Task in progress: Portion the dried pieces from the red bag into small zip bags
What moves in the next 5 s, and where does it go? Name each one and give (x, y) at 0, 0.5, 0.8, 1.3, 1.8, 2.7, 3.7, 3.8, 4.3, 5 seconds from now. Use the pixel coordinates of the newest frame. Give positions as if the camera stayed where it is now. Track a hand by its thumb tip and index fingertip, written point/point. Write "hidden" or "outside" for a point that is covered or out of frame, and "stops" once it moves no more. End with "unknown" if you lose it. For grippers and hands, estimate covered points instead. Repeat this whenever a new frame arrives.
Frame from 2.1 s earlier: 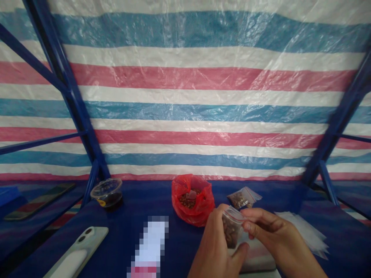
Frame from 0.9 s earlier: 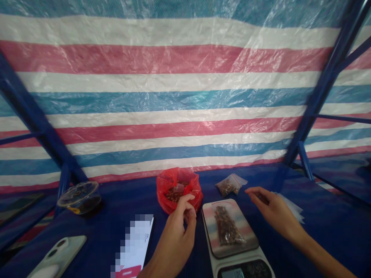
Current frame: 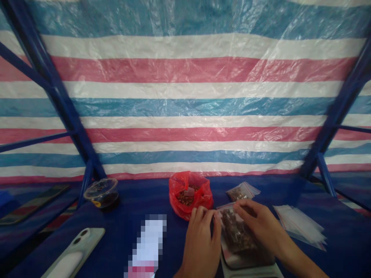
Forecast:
small zip bag of dried pieces: (234, 228) (196, 201) (194, 203) (195, 207) (197, 209) (197, 200) (238, 236) stops
left hand: (217, 213)/(221, 217) (193, 195)/(200, 207) (193, 192)/(198, 203) (192, 194)/(197, 207) (194, 199)/(199, 205) (191, 203)/(195, 187) (208, 214)/(217, 212) (208, 214)/(218, 213) (206, 216)/(217, 223) (188, 205)/(197, 205)
right hand: (233, 203)/(231, 211) (190, 186)/(187, 190) (189, 189)/(187, 195) (190, 193)/(189, 198) (192, 192)/(191, 197) (204, 195)/(204, 196) (264, 208)/(258, 208) (264, 208)/(259, 208) (258, 210)/(252, 212) (246, 206)/(241, 207)

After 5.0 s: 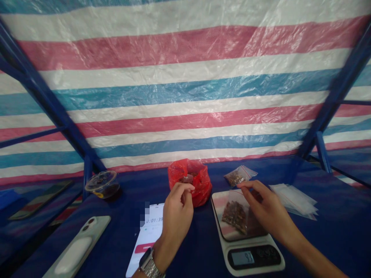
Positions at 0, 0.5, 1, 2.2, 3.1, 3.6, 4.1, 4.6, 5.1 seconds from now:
small zip bag of dried pieces: (236, 215) (236, 215) (236, 215) (216, 213) (178, 186) (181, 193) (184, 200) (189, 197) (191, 194)
left hand: (186, 190)/(195, 190) (192, 197)/(199, 198) (200, 210)/(208, 208) (197, 194)/(203, 193) (180, 193)/(182, 187) (178, 187)/(182, 189) (175, 184)/(180, 188) (189, 195)/(193, 195) (192, 194)/(195, 194)
right hand: (242, 187)/(237, 188) (241, 189)/(238, 188) (243, 188)/(242, 192) (224, 192)/(223, 198) (187, 174)/(186, 176) (201, 166)/(200, 170) (194, 170)/(191, 176) (188, 176)/(184, 174) (196, 176)/(189, 181)

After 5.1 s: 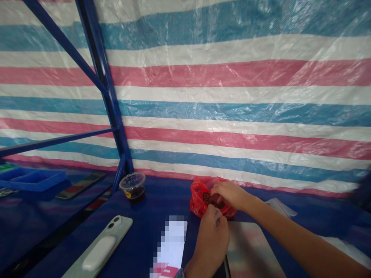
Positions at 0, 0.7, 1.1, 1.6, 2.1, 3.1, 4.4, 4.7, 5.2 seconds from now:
small zip bag of dried pieces: (218, 219) (215, 217) (222, 219) (207, 212) (234, 226) (250, 253) stops
small clear scoop cup: (216, 198) (226, 204) (226, 211) (220, 200) (214, 200) stops
left hand: (219, 218)/(223, 220) (220, 212)/(221, 213) (230, 219)/(225, 210) (214, 204)/(210, 206) (234, 238)/(228, 206) (205, 218)/(216, 226) (212, 221)/(223, 225) (211, 227)/(223, 227) (212, 225)/(224, 233)
right hand: (221, 197)/(213, 201) (230, 208)/(221, 201) (238, 215)/(219, 211) (226, 201)/(214, 196) (231, 233)/(223, 222) (269, 207)/(260, 210) (263, 221)/(261, 231) (265, 218)/(262, 227) (262, 222)/(261, 234)

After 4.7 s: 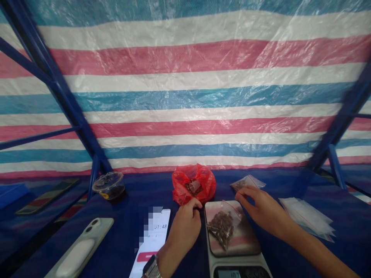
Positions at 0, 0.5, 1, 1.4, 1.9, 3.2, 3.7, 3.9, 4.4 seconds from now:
small zip bag of dried pieces: (223, 225) (223, 225) (219, 216) (203, 193) (199, 196) (232, 228) stops
left hand: (192, 210)/(203, 208) (192, 208)/(203, 213) (212, 200)/(216, 202) (197, 184)/(205, 193) (194, 182)/(201, 193) (203, 201)/(212, 199) (199, 204)/(209, 209) stops
right hand: (237, 193)/(236, 202) (235, 198)/(235, 208) (221, 193)/(221, 200) (198, 178)/(194, 177) (194, 181)/(191, 181) (242, 197)/(239, 200) (241, 197)/(238, 200) (240, 198)/(237, 204) (236, 202)/(231, 204)

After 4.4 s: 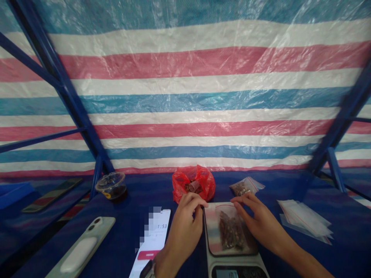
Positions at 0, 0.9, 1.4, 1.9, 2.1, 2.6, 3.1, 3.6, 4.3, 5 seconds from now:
small zip bag of dried pieces: (231, 229) (196, 194) (196, 195) (196, 194) (196, 192) (223, 226) (223, 229) (223, 229) (220, 224) (220, 214)
left hand: (199, 204)/(208, 211) (195, 187)/(198, 199) (196, 189)/(195, 200) unknown
right hand: (235, 203)/(230, 205) (193, 181)/(190, 180) (197, 181)/(194, 180) (195, 181)/(192, 180) (200, 179)/(199, 179) (231, 206)/(229, 207) (245, 195)/(242, 197) (236, 199)/(233, 203) (227, 201)/(225, 207) (227, 196)/(230, 186)

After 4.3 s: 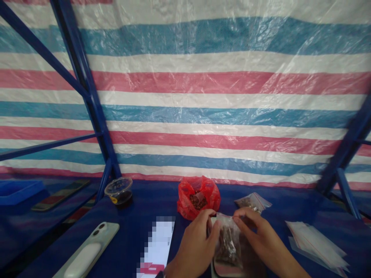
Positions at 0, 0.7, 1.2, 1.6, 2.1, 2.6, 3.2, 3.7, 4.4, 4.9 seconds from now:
small zip bag of dried pieces: (227, 241) (228, 230) (229, 231) (230, 232) (230, 233) (242, 193) (241, 204) stops
empty clear zip bag: hidden hidden hidden hidden hidden hidden (304, 234) (283, 240) (238, 254) (237, 259)
left hand: (218, 219)/(221, 218) (225, 213)/(227, 221) (226, 215)/(229, 221) (228, 217)/(231, 224) (229, 217)/(229, 226) (211, 207)/(216, 198) (212, 207)/(219, 206) (219, 217)/(225, 208) outside/(243, 224) outside/(248, 240)
right hand: (234, 217)/(232, 223) (235, 211)/(238, 201) (232, 214)/(235, 205) (231, 215)/(234, 204) (228, 218)/(232, 207) (249, 187)/(250, 184) (312, 236)/(309, 235) unknown

